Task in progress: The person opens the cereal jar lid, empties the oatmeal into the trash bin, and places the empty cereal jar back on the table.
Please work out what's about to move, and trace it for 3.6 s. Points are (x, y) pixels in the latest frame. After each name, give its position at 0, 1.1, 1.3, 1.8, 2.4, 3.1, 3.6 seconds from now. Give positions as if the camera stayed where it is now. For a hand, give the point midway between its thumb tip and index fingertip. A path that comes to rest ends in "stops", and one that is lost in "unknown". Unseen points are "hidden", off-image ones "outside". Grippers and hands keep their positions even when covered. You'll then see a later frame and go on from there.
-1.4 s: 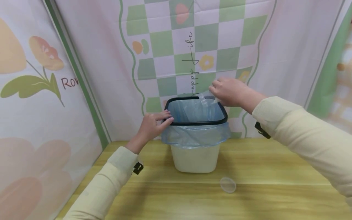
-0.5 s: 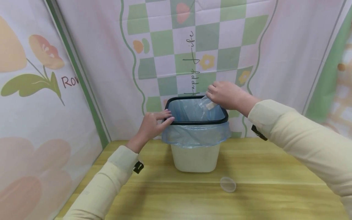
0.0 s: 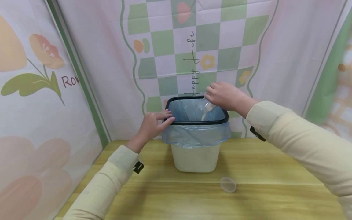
clear plastic jar: (212, 98) (212, 95) (209, 95) (204, 94) (201, 93) (203, 90) (203, 88)
right hand: (221, 96) (215, 96) (211, 97) (207, 97) (205, 98) (207, 93) (206, 92)

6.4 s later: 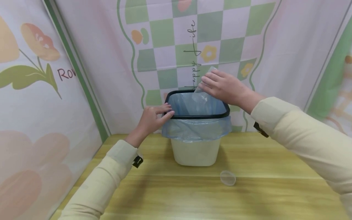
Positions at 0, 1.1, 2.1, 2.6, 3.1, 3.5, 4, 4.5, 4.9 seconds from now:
clear plastic jar: (208, 82) (219, 82) (242, 91) (245, 105) (246, 121) (244, 133) (240, 146) (237, 154) (237, 156)
right hand: (214, 85) (231, 83) (251, 97) (253, 111) (252, 124) (251, 135) (247, 147) (245, 155) (244, 156)

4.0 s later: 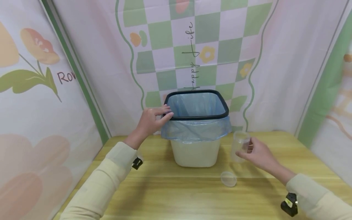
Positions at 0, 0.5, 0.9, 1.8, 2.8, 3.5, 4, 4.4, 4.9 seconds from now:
clear plastic jar: (240, 146) (237, 155) stops
left hand: (179, 112) (179, 112) (179, 112) (179, 111) (152, 121) (136, 137) (139, 147) (143, 153) (144, 153)
right hand: (247, 148) (245, 156) (245, 157) (245, 157) (253, 158) (250, 169) (242, 175) (233, 179) (228, 184)

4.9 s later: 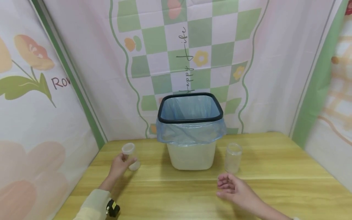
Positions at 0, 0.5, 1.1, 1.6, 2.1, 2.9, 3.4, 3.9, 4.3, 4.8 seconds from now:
clear plastic jar: (131, 157) (131, 160) (139, 165) (153, 173) (164, 180) (175, 186) (180, 189) (183, 190) (184, 192) (185, 193)
translucent round jar lid: (128, 148) (130, 149) (139, 153) (155, 161) (167, 168) (181, 173) (189, 176) (192, 178) stops
left hand: (140, 157) (140, 157) (149, 162) (162, 171) (174, 179) (185, 185) (191, 187) (194, 189) (195, 191) (196, 193)
right hand: (224, 186) (220, 187) (220, 183) (215, 179) (209, 176) (203, 177) (199, 177) (198, 179) stops

